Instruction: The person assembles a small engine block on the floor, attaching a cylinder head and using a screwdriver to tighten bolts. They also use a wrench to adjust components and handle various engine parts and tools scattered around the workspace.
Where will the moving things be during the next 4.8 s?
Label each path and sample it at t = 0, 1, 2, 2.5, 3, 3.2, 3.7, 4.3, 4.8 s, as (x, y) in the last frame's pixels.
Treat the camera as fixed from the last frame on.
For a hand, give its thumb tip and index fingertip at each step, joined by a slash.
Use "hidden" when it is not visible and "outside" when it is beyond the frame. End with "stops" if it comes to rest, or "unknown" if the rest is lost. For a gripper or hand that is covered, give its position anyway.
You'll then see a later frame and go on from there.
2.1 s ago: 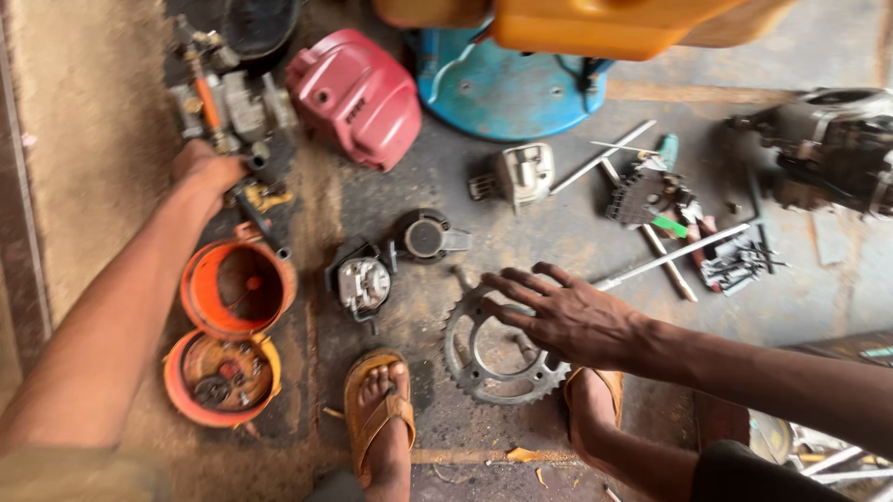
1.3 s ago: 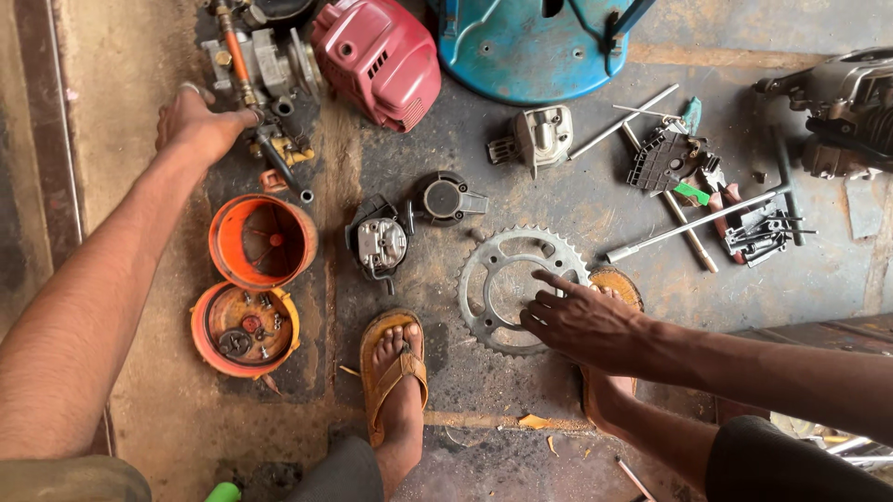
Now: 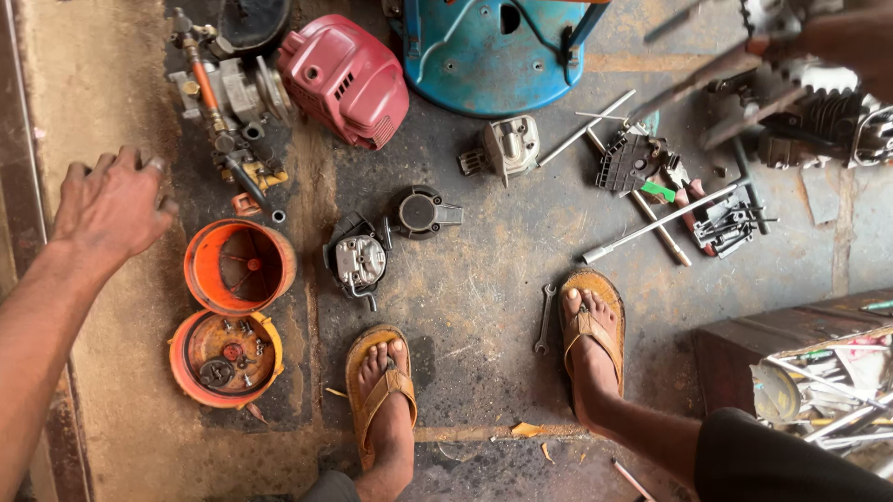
metal sprocket stand with legs: (798, 35) (726, 30) (726, 30) (726, 30) hidden hidden hidden hidden hidden
small engine block: (816, 123) (816, 123) (822, 109) (774, 123) (537, 269) (522, 273) (493, 281) (491, 306) (491, 306)
left hand: (167, 211)/(149, 178) (160, 223)/(147, 197) (171, 261)/(159, 240) (147, 295)/(134, 275) (152, 280)/(130, 264) (158, 294)/(141, 272) (174, 315)/(164, 286) (191, 313)/(185, 281) (255, 334)/(252, 307)
right hand: (746, 50)/(751, 43) (753, 65)/(793, 6) (828, 133)/(875, 96) (723, 201)/(752, 145) (550, 303)/(578, 226) (527, 296)/(566, 220) (505, 329)/(559, 258) (513, 393)/(517, 320) (584, 380)/(578, 344)

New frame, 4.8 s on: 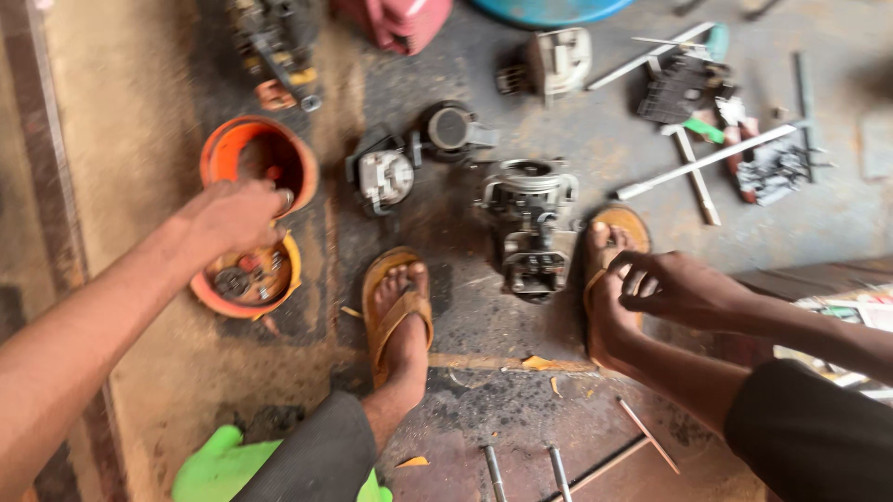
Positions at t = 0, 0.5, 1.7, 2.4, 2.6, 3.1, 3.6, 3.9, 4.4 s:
silver cylinder head cover: (385, 177) (385, 177) (454, 177) (544, 330) (548, 308) (563, 297) (568, 299) stops
left hand: (282, 235)/(277, 209) (299, 227)/(257, 231) (417, 214)/(446, 162) (520, 335)/(535, 292) (539, 347)/(529, 289) (544, 330)/(539, 285) (540, 331)/(537, 291) stops
right hand: (619, 301)/(614, 267) (609, 307)/(589, 276) (636, 289)/(616, 207) (609, 360)/(571, 285) (590, 335)/(562, 293) (598, 332)/(577, 275) (597, 326)/(590, 275) (597, 328)/(590, 279) (609, 322)/(591, 268)

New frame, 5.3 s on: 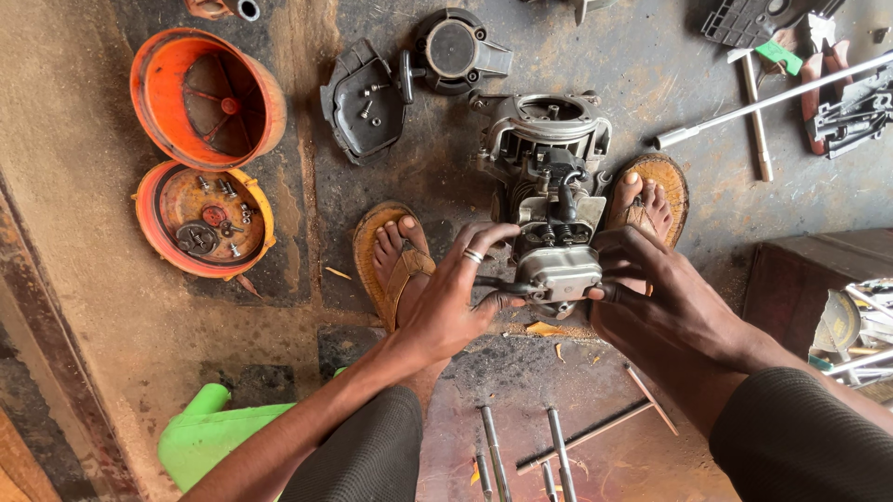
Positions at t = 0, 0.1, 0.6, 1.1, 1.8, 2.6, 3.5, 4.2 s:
small engine block: (548, 173) (548, 173) (565, 146) (576, 97) (559, 100) (557, 109) (569, 95) (554, 101)
silver cylinder head cover: (558, 273) (555, 274) (591, 204) (620, 70) (611, 55) (602, 81) (596, 124) (586, 114)
left hand: (511, 301)/(513, 233) (511, 303)/(516, 224) (545, 245)/(547, 170) (557, 120)/(557, 55) (527, 120)/(528, 74) (514, 130)/(505, 58) (534, 186)/(514, 110) (362, 172)/(355, 131)
right hand: (595, 298)/(590, 253) (594, 297)/(587, 252) (641, 219)/(641, 169) (620, 164)/(653, 14) (605, 132)/outside (596, 162)/(596, 32) (598, 185)/(576, 103) (591, 172)/(588, 77)

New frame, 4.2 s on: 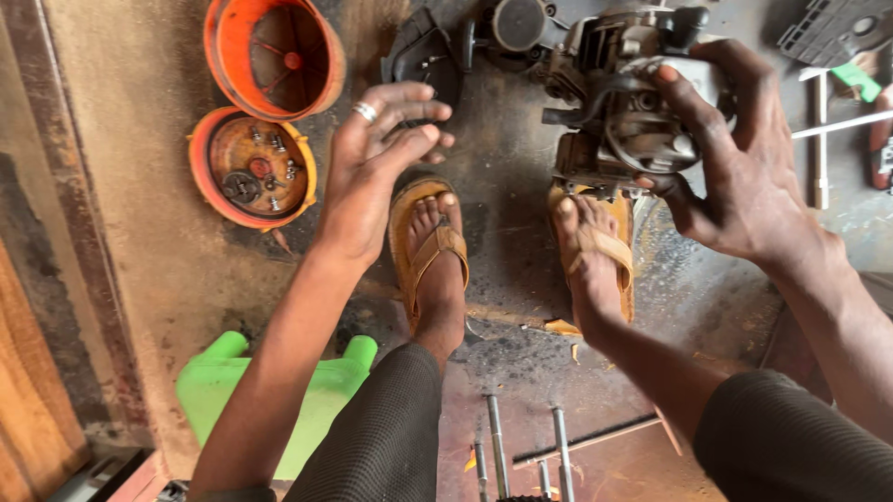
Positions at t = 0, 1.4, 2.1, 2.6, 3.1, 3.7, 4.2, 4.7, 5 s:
small engine block: (628, 95) (624, 136) (649, 136) stops
silver cylinder head cover: (659, 112) (657, 200) (671, 195) stops
small metal bolt: hidden hidden hidden (752, 236) (724, 220) (707, 214) stops
small metal bolt: hidden hidden hidden hidden (628, 202) (642, 217) stops
left hand: (430, 134)/(429, 94) (435, 72)/(436, 51) (595, 146)/(595, 128) (716, 258)/(721, 241) (619, 225)/(638, 188) (641, 224)/(648, 209) (613, 231)/(641, 226) (620, 221)/(645, 214) (610, 232)/(643, 225)
right hand: (648, 173)/(671, 73) (636, 251)/(646, 179) (779, 247)/(814, 207) (751, 262)/(766, 243) (730, 240)/(733, 218) (716, 240)/(714, 219) (712, 240)/(721, 214) (713, 239)/(723, 215) (715, 250)/(722, 218)

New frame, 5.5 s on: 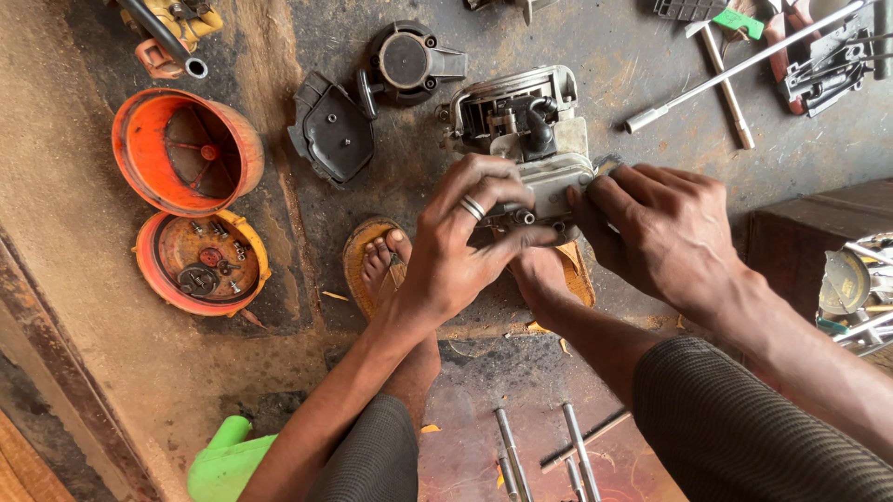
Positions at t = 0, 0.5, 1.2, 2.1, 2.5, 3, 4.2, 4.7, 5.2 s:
teal T-handle screwdriver: hidden hidden outside outside outside outside (881, 233) (670, 300) (620, 315)
black ribbed plastic cover: (689, 8) (689, 8) (689, 8) (689, 8) outside outside stops
left hand: (545, 241)/(526, 204) (544, 243)/(526, 203) (539, 223)/(520, 205) (539, 233)/(534, 203) (537, 237)/(537, 213) (537, 230)/(533, 216) (549, 242)/(542, 219) (588, 256)/(614, 223) (596, 295)/(594, 257)
right hand: (582, 207)/(604, 211) (612, 225)/(583, 201) (597, 235)/(582, 197) (569, 199)/(594, 209) outside outside (635, 277)/(627, 263) (585, 256)/(578, 231) (575, 252)/(573, 233)

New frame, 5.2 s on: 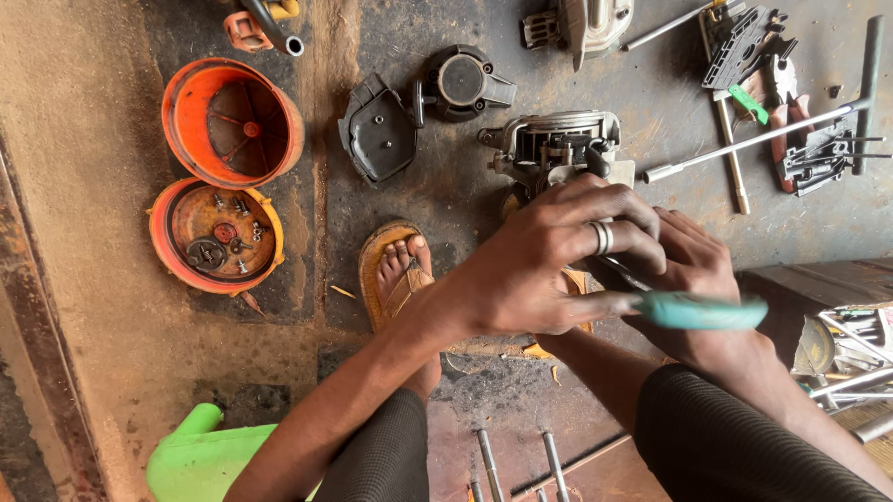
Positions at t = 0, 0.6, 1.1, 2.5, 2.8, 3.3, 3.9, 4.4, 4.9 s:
teal T-handle screwdriver: (691, 308) (647, 317) outside outside outside outside outside hidden hidden
left hand: (634, 305)/(637, 269) (602, 266)/(611, 264) (603, 247)/(612, 238) (591, 208)/(588, 209) (575, 214)/(593, 212) (562, 222)/(589, 131) (557, 213)/(559, 150) (558, 212)/(570, 139) (563, 219)/(588, 126)
right hand: (603, 270)/(605, 251) (634, 276)/(634, 240) outside (724, 297)/(637, 235) (657, 305)/(589, 273) (646, 233)/(649, 169) (635, 274)/(590, 231) (654, 243)/(614, 183) (630, 341)/(611, 280)

